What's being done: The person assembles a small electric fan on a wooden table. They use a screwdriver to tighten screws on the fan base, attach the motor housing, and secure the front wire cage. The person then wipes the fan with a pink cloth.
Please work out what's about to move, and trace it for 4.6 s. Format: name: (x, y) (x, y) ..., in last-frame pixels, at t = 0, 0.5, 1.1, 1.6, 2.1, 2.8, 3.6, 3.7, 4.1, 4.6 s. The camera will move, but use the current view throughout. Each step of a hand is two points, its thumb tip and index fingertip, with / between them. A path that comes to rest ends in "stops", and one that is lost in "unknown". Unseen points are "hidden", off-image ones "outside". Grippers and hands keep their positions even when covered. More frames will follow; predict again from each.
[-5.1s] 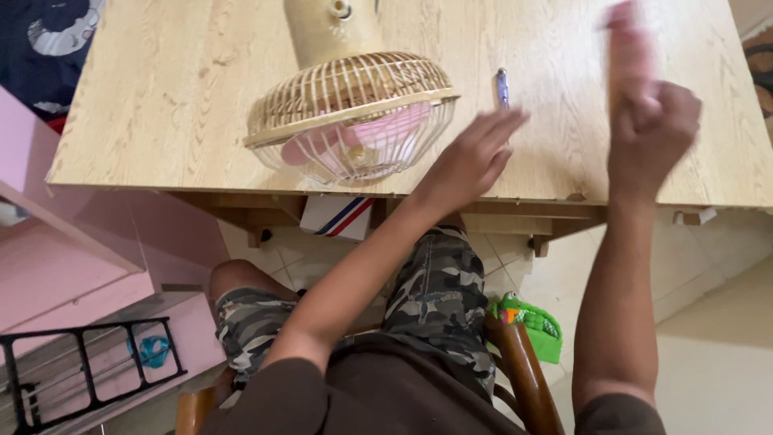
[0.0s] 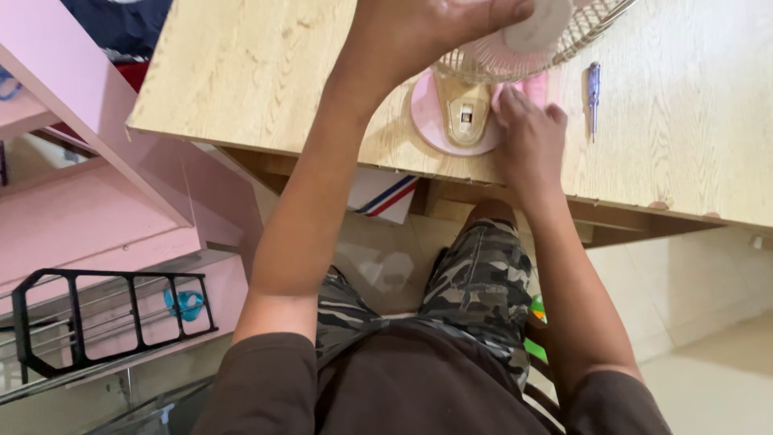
small cream and pink electric fan: hidden hidden (504, 40) (494, 78) (470, 98) stops
pink cloth: (527, 92) (486, 110) hidden hidden (558, 149) stops
right hand: (511, 126)/(499, 105) (486, 152)/(463, 131) (511, 109)/(521, 75) (536, 124)/(578, 72) (576, 159)/(636, 92) (423, 274)/(443, 221) (434, 264)/(458, 212) (434, 264)/(458, 212) (433, 266)/(457, 214) (430, 271)/(454, 219)

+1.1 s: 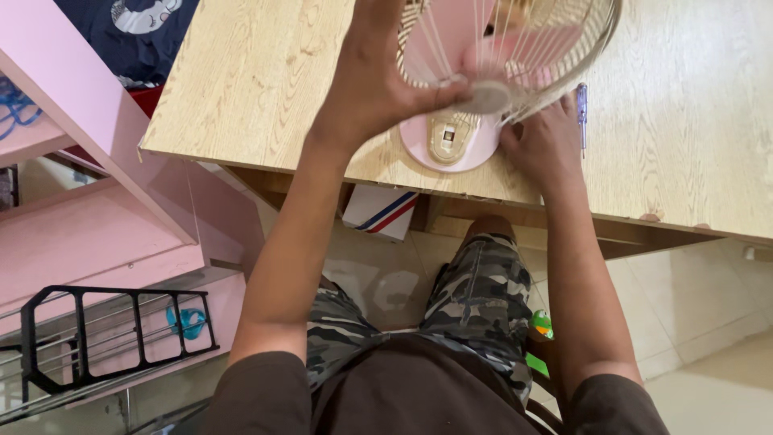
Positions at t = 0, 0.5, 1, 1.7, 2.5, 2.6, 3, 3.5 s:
small cream and pink electric fan: (489, 63) (482, 97) (459, 116) stops
left hand: (466, 103)/outside (449, 165)/(396, 57) (440, 168)/(353, 78) (396, 272)/(373, 219) (414, 274)/(398, 220) stops
right hand: (500, 126)/(508, 94) (523, 139)/(560, 91) (559, 171)/(608, 109) (419, 284)/(438, 232) (430, 273)/(452, 223) (429, 274)/(452, 223) (429, 276)/(451, 225) (426, 280)/(448, 230)

